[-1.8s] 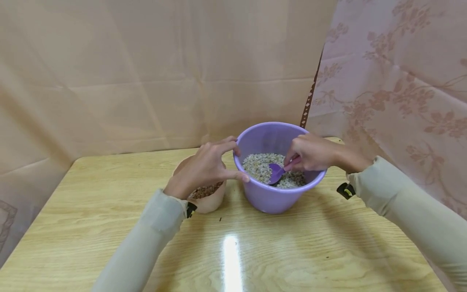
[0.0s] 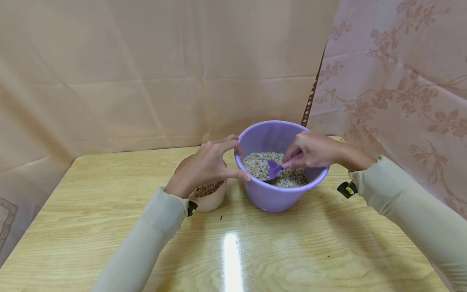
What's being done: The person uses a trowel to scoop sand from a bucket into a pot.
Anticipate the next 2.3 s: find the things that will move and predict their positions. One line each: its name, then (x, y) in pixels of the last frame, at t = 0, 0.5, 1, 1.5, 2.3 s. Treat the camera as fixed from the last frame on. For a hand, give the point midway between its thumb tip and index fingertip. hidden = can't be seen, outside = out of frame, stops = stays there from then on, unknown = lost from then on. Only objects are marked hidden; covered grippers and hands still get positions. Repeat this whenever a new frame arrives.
purple trowel with pink handle: (277, 168) (276, 166) (277, 163) (276, 159) (277, 155)
right hand: (284, 168) (285, 166) (287, 162) (288, 159) (289, 156)

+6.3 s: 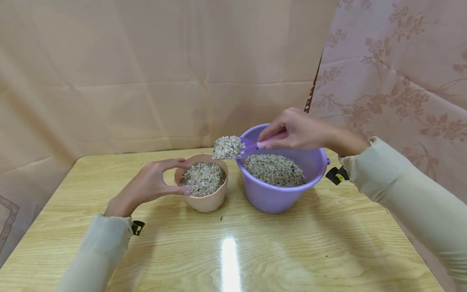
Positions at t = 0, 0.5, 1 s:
purple trowel with pink handle: (249, 148) (238, 149) (227, 157)
left hand: (191, 180) (184, 187) (184, 188)
right hand: (261, 149) (249, 150) (235, 157)

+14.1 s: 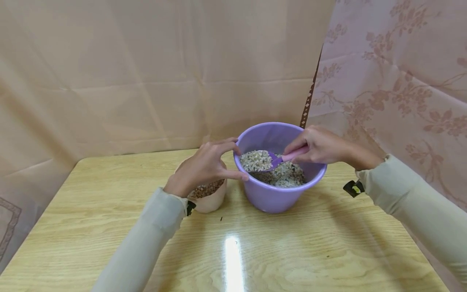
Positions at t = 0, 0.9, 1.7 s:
purple trowel with pink handle: (277, 160) (278, 153) (282, 149)
right hand: (288, 159) (291, 155) (296, 151)

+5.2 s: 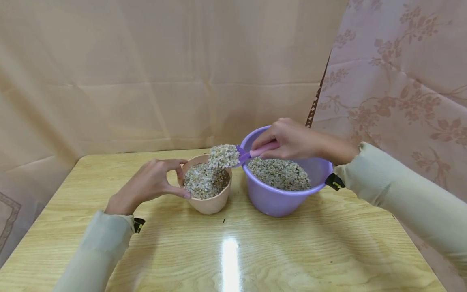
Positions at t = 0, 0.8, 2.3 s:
purple trowel with pink handle: (244, 156) (236, 156) (231, 159)
right hand: (256, 156) (247, 157) (243, 158)

